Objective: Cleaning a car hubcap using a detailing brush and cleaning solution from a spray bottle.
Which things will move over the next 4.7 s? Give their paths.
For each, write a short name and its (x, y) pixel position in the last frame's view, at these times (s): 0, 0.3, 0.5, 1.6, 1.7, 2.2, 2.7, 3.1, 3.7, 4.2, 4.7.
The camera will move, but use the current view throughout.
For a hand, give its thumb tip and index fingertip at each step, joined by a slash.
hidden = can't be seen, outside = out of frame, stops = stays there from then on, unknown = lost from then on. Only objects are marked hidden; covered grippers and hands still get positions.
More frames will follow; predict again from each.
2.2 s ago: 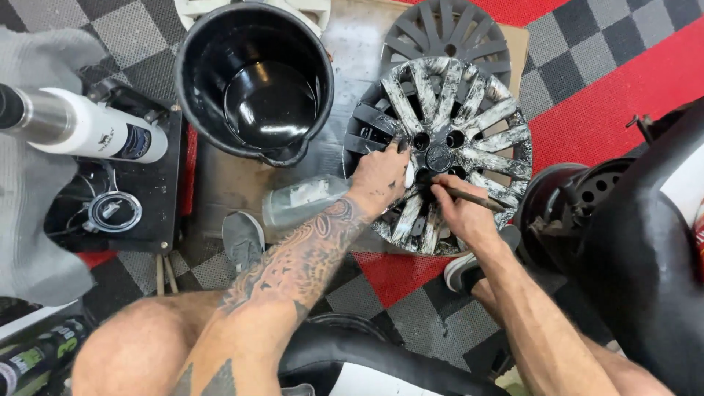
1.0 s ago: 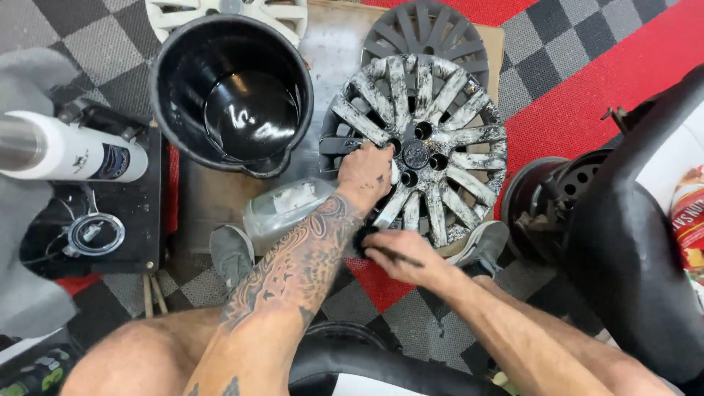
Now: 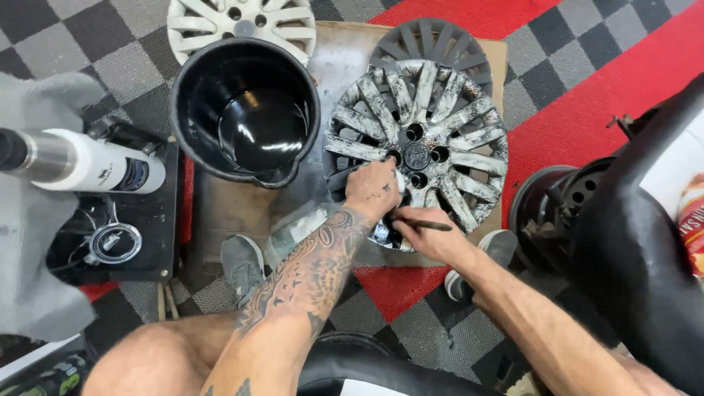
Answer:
dirty black-and-white hubcap: (416, 155) (416, 151) (418, 156) (421, 158) (419, 155) (442, 164) stops
detailing brush: (419, 223) (427, 214) (419, 247) (425, 237) (446, 226) (582, 265) (638, 282) (603, 274) (657, 268) (700, 280) (655, 275)
clear spray bottle with white trigger head: (313, 224) (314, 222) (314, 225) (316, 226) (320, 228) (393, 221) (355, 304) (312, 272) (338, 264) (339, 270) (348, 247)
left hand: (392, 181)/(393, 168) (393, 184)/(389, 170) (393, 187)/(393, 170) (396, 188)/(397, 171) (396, 188)/(397, 169) (411, 226)/(397, 201) (374, 316)/(360, 297) (333, 286)/(317, 262) (366, 272)/(354, 244) (362, 274)/(342, 235) (366, 264)/(360, 218)
right hand: (393, 225)/(391, 220) (398, 221)/(397, 219) (394, 247)/(391, 244) (395, 249)/(390, 248) (415, 240)/(410, 235) (520, 248)/(515, 235) (570, 252)/(566, 236) (539, 248)/(535, 233) (581, 231)/(582, 214) (619, 235)/(620, 217) (578, 244)/(577, 224)

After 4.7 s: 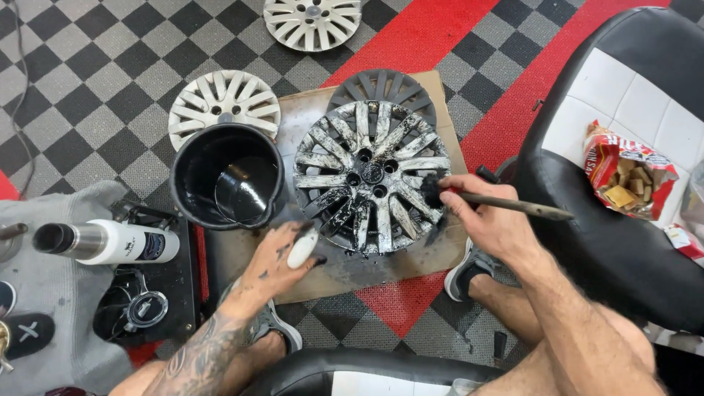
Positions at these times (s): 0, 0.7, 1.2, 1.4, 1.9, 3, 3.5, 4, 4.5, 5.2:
detailing brush: (497, 202) (376, 196) (364, 236) (360, 238) (357, 238) (372, 239) (379, 235) (384, 241) (378, 215) (358, 245)
clear spray bottle with white trigger head: (300, 251) (309, 218) (314, 230) (312, 231) (313, 233) stops
left hand: (316, 260)/(306, 227) (315, 224)/(305, 201) (323, 229)/(310, 213) (323, 232)/(308, 217) (324, 238)/(307, 218) (328, 235)/(311, 218) (322, 232)/(307, 214) (320, 233)/(306, 216) (321, 234)/(305, 216) (326, 234)/(312, 216)
right hand: (439, 196)/(437, 183) (349, 206)/(353, 206) (344, 246)/(343, 247) (339, 246)/(338, 246) (334, 254)/(333, 252) (351, 250)/(349, 252) (358, 247)/(360, 249) (365, 249)/(363, 248) (359, 221)/(359, 219) (337, 249)/(334, 248)

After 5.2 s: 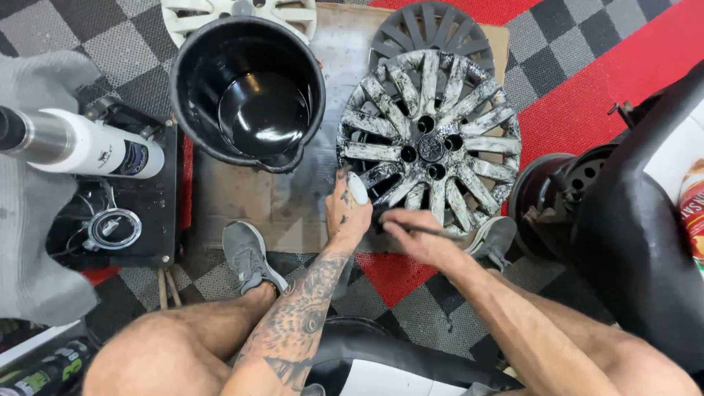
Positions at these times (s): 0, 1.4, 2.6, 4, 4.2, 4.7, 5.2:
detailing brush: (412, 228) (418, 226) (429, 221) (498, 201) (454, 192) (403, 204) (402, 217)
clear spray bottle with white trigger head: (356, 194) (356, 201) (359, 207) (351, 218) (324, 240) (346, 235) (341, 234)
left hand: (366, 201)/(353, 174) (363, 211)/(348, 190) (369, 217)/(364, 191) (368, 230)/(356, 202) (351, 176)/(336, 151) (358, 172)/(338, 150) (349, 166)/(333, 144)
right hand: (386, 226)/(380, 222) (400, 238)/(400, 239) (400, 227)/(398, 225) (457, 199)/(454, 193) (418, 192)/(415, 191) (372, 201)/(369, 196) (369, 209)/(366, 202)

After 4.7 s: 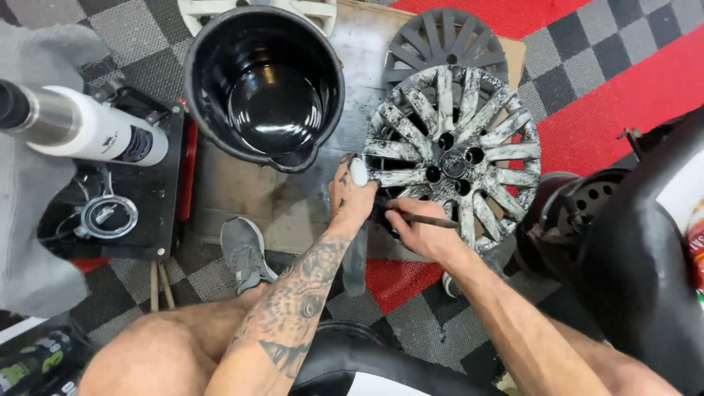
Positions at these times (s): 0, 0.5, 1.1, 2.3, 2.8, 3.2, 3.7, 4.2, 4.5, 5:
detailing brush: (418, 218) (416, 231) (442, 186) (409, 232) (415, 230) (417, 240) (437, 244) (447, 206) (486, 180) (425, 227)
clear spray bottle with white trigger head: (356, 244) (350, 243) (360, 250) (357, 257) (363, 258) (359, 259) (354, 254) (360, 256) (370, 260) (385, 274)
left hand: (372, 181)/(352, 156) (364, 174)/(348, 150) (370, 183)/(355, 162) (362, 187)/(350, 167) (365, 188)/(348, 169) (363, 190)/(347, 168) (364, 186)/(349, 164) (367, 190)/(348, 171) (372, 195)/(352, 174) (376, 197)/(357, 187)
right hand: (387, 212)/(383, 207) (383, 220)/(380, 212) (414, 188)/(415, 183) (388, 238)/(390, 234) (390, 233)/(391, 230) (385, 241)/(383, 236) (407, 243)/(403, 238) (411, 206)/(412, 203) (450, 171)/(445, 169) (386, 228)/(383, 224)

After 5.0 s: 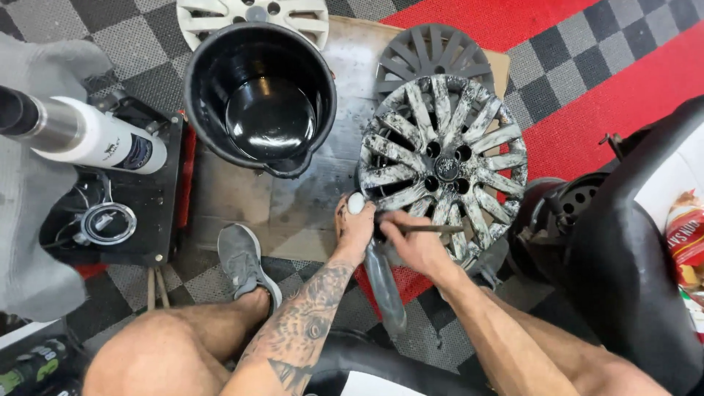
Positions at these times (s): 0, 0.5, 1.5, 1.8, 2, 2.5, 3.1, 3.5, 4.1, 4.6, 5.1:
dirty black-and-white hubcap: (444, 169) (443, 172) (441, 171) (442, 176) (443, 172) (445, 170) (443, 173) (443, 174) (444, 172) (472, 197) (525, 215)
detailing brush: (418, 228) (423, 204) (444, 207) (465, 177) (466, 165) (489, 164) (503, 180) (487, 199) (481, 158) (591, 263) (594, 267)
clear spray bottle with white trigger head: (380, 275) (374, 273) (367, 263) (358, 260) (360, 256) (356, 254) (352, 254) (349, 258) (352, 257) (346, 281) (376, 305)
left hand: (371, 200)/(353, 190) (371, 205)/(353, 192) (364, 195)/(348, 184) (362, 197)/(346, 182) (366, 196)/(351, 176) (370, 193)/(355, 170) (365, 188)/(351, 169) (368, 190)/(355, 170) (371, 194)/(356, 176) (387, 217)/(371, 176) (419, 255)/(414, 221)
right hand: (380, 228)/(378, 226) (388, 215)/(387, 220) (413, 202)/(408, 200) (434, 182)/(431, 184) (428, 171)/(424, 168) (465, 174)/(463, 177) (472, 180)/(470, 179) (456, 204)/(454, 204) (439, 157)/(437, 153) (525, 237)/(528, 228) (555, 250)/(565, 256)

